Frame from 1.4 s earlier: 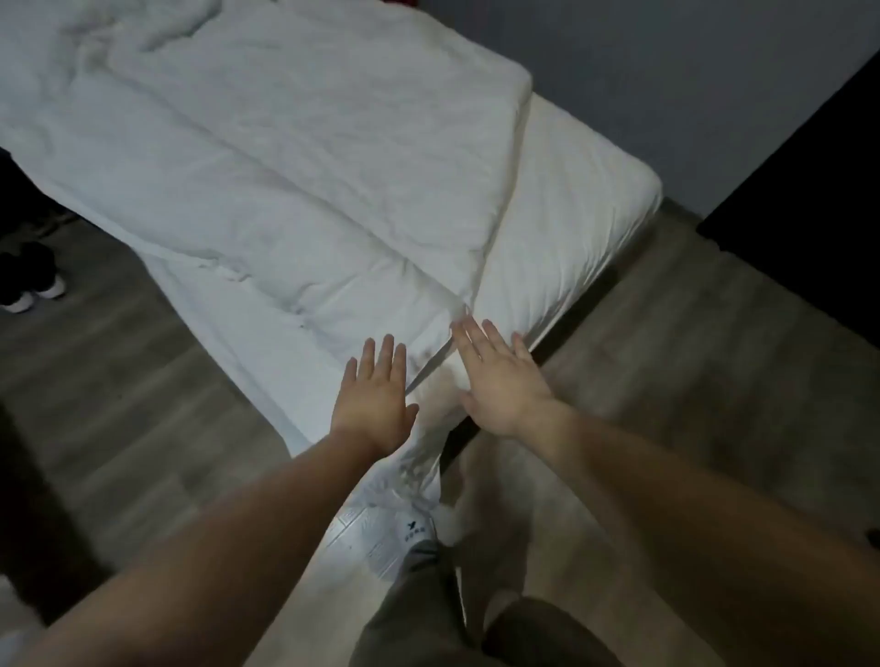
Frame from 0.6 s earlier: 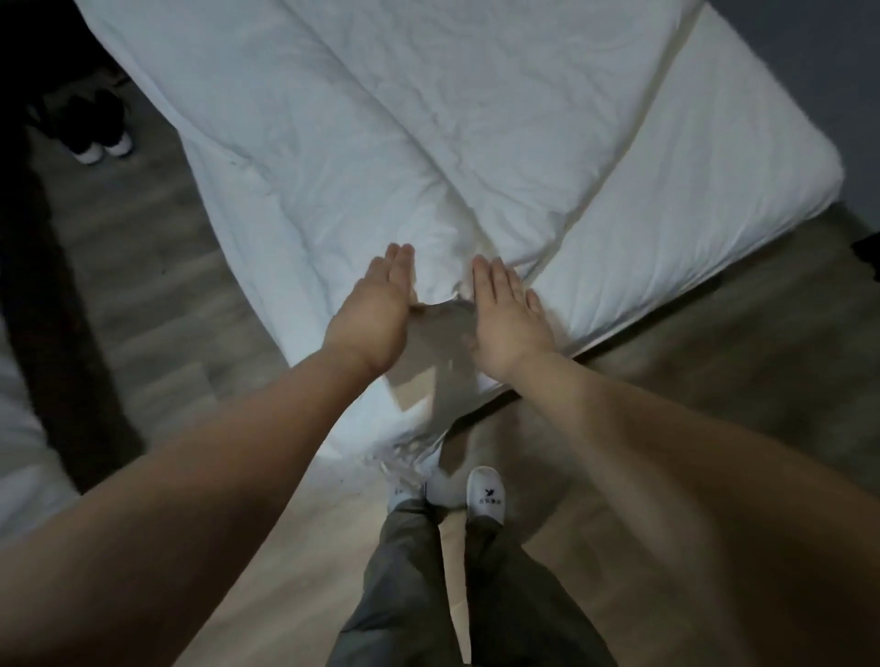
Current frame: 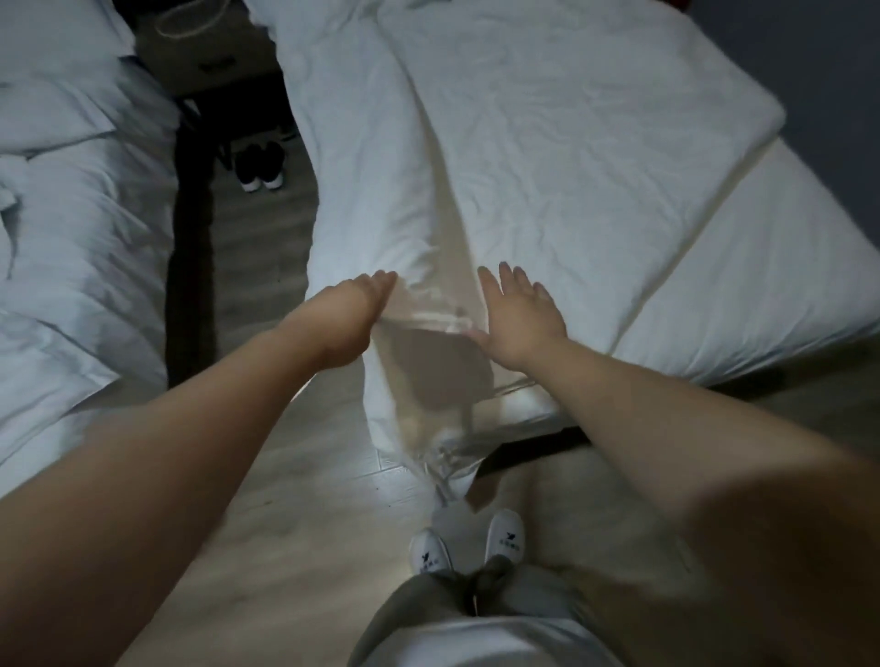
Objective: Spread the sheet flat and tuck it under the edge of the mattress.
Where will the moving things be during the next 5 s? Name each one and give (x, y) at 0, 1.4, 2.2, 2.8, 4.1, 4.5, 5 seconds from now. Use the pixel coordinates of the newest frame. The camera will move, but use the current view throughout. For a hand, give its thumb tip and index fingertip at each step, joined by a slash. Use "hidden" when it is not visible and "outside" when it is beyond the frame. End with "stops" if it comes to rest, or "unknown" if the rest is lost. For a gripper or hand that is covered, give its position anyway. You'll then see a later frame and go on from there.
white duvet: (509, 158) (485, 190) (556, 193) (670, 164) (712, 123) (788, 87) (818, 88)
left hand: (345, 321)/(385, 271) (350, 394)/(360, 338) (498, 372)/(479, 333) (539, 376)/(511, 318) (723, 285)/(716, 252) (741, 273)/(735, 228) (799, 260)/(779, 219)
right hand: (469, 320)/(487, 264) (512, 358)/(509, 308) (576, 344)/(554, 314) (646, 333)/(640, 342) (771, 270)/(738, 236) (816, 201)/(792, 150) (865, 219)/(820, 196)

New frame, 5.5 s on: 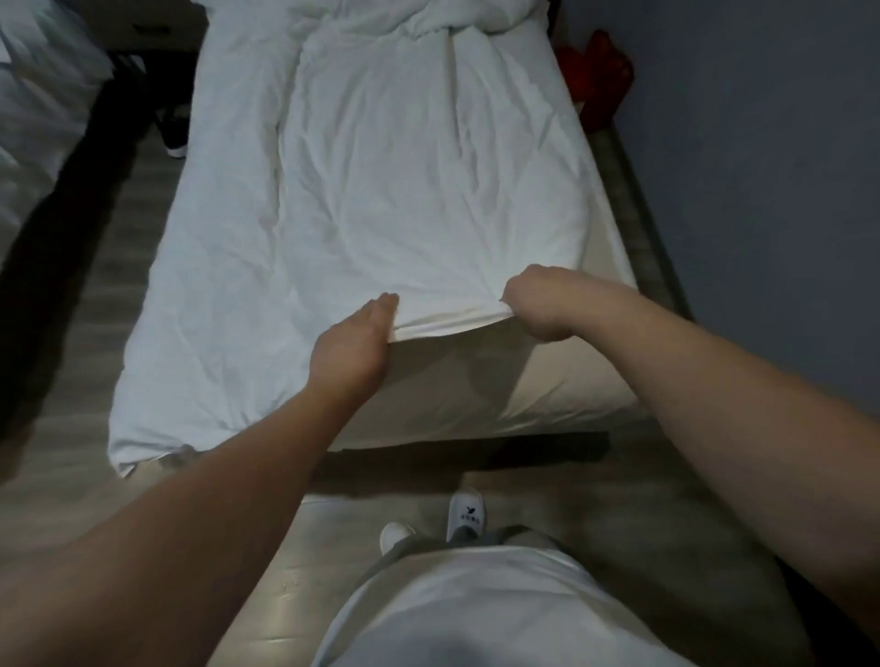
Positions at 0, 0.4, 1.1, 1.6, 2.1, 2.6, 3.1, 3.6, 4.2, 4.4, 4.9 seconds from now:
white duvet: (371, 172) (361, 186) (504, 214) (558, 217) (632, 231) (729, 226) (755, 263) (788, 222) (706, 249) (700, 237) (676, 176)
left hand: (373, 332)/(382, 288) (471, 315)/(479, 291) (588, 364)/(587, 333) (586, 367)/(591, 312) (706, 361)/(697, 343) (733, 409)/(727, 357) (797, 415)/(780, 368) (849, 396)/(811, 360) (841, 420)/(796, 385) (874, 383)/(787, 356) (784, 310)/(750, 309)
right hand: (532, 306)/(523, 311) (535, 308)/(525, 265) (650, 339)/(631, 335) (720, 356)/(698, 334) (747, 350)/(726, 341) (852, 393)/(830, 392) (870, 383)/(841, 358) (870, 370)/(852, 370) (780, 298)/(771, 300) (791, 300)/(797, 295) (747, 266)/(725, 271)

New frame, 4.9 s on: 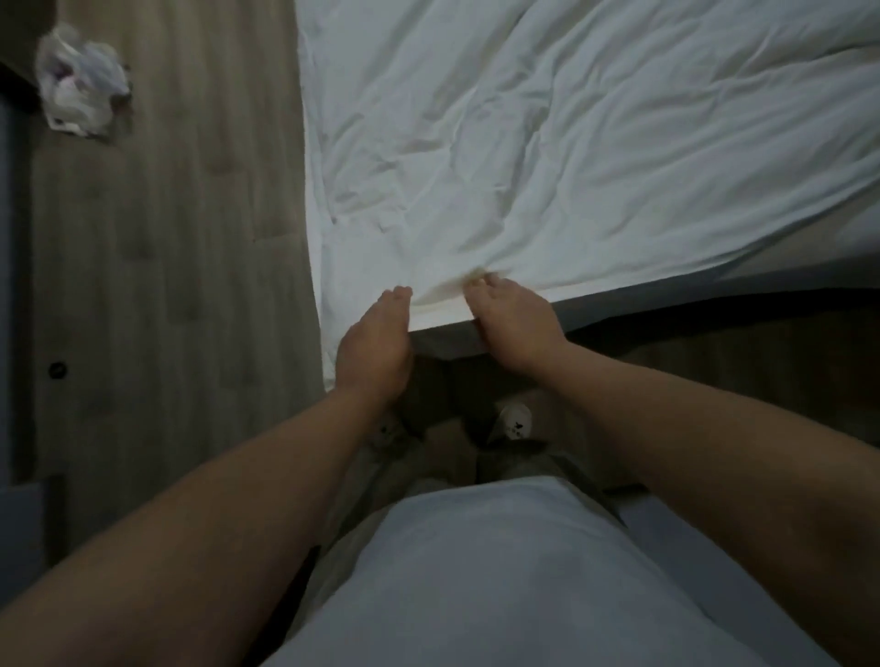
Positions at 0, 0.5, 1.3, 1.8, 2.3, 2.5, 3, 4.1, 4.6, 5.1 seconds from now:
white duvet: (564, 110) (629, 112) (729, 45) (795, 64) (853, 35) (879, 31) outside outside outside outside
left hand: (402, 327)/(399, 282) (405, 357)/(417, 323) (521, 328)/(505, 297) (680, 353)/(683, 282) (754, 282)/(753, 238) (741, 292)/(731, 250) outside/(866, 223) outside outside outside
right hand: (487, 317)/(476, 289) (600, 355)/(591, 353) (737, 229)/(717, 222) (804, 328)/(794, 329) (830, 262)/(810, 247) outside/(873, 242) outside outside outside outside

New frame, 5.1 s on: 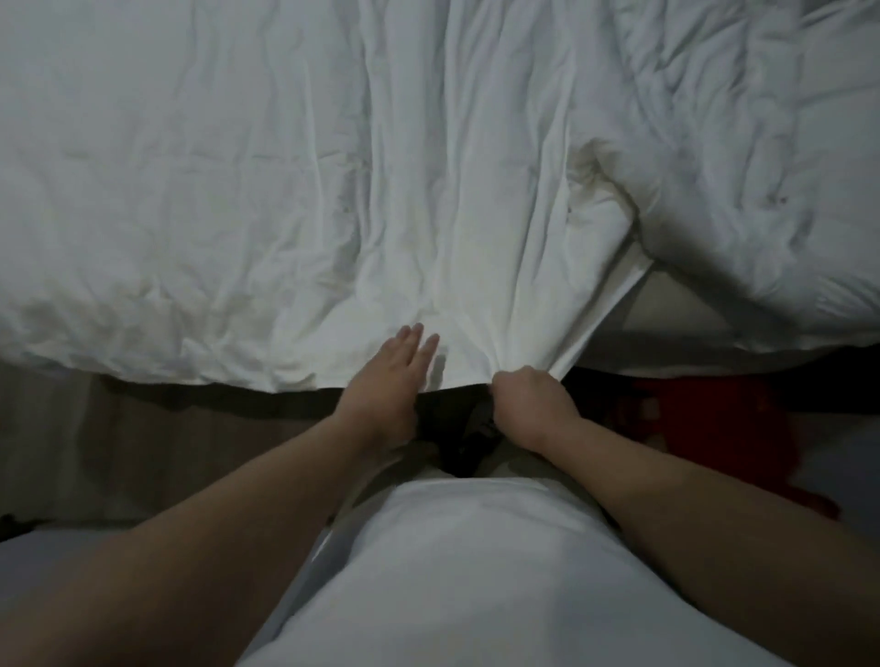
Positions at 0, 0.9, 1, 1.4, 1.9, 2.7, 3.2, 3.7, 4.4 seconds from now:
white duvet: (399, 158) (423, 159) (427, 161) (485, 147) (523, 151) (570, 143) (649, 136) (666, 141) (630, 141)
left hand: (417, 402)/(428, 327) (436, 337)/(457, 287) (454, 342)/(478, 284) (521, 340)/(529, 300) (548, 350)/(553, 294) (626, 362)/(631, 310) (727, 352)/(709, 303) (733, 352)/(746, 298) (767, 265)/(747, 221)
right hand: (503, 398)/(506, 396) (551, 411)/(552, 416) (551, 393)/(552, 398) (580, 351)/(587, 348) (642, 405)/(642, 408) (717, 362)/(709, 363) (760, 374)/(748, 359) (808, 351)/(806, 329) (713, 342)/(722, 336)

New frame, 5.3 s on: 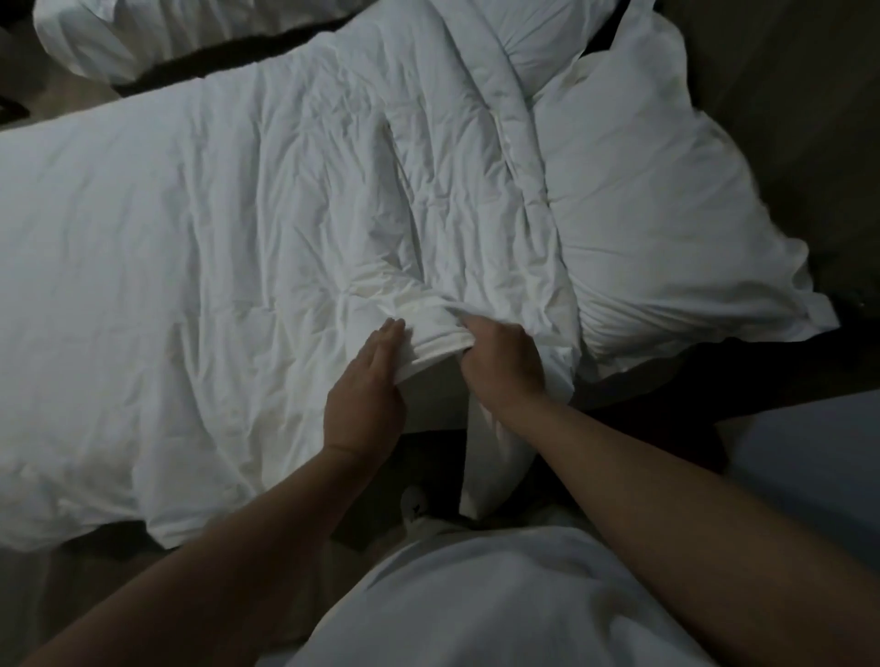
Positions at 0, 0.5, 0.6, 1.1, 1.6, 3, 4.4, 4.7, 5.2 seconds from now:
white duvet: (282, 268) (315, 263) (334, 260) (346, 245) (333, 248) (232, 258) stops
left hand: (388, 382)/(397, 324) (426, 337)/(423, 301) (429, 336)/(425, 301) (425, 431)/(431, 383) (513, 355)/(505, 321) (518, 302)/(502, 282) outside outside outside
right hand: (475, 344)/(459, 322) (581, 381)/(586, 352) (603, 413)/(611, 371) (574, 344)/(543, 307) (578, 311)/(536, 250) (596, 233)/(582, 228) outside outside outside

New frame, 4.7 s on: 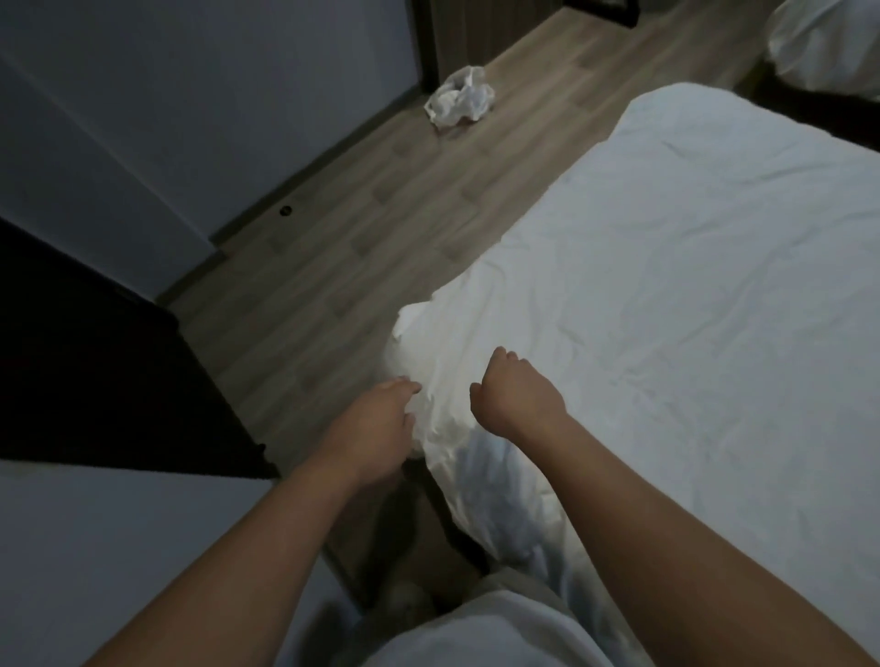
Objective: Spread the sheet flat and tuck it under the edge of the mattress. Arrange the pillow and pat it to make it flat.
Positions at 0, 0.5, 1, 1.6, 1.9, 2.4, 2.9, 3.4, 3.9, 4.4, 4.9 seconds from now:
left hand: (408, 412)/(413, 380) (322, 264)/(341, 249) (358, 116)/(383, 102) outside outside outside outside outside outside outside outside
right hand: (489, 386)/(498, 369) (403, 279)/(409, 277) (401, 155)/(427, 159) outside outside outside outside outside outside outside outside

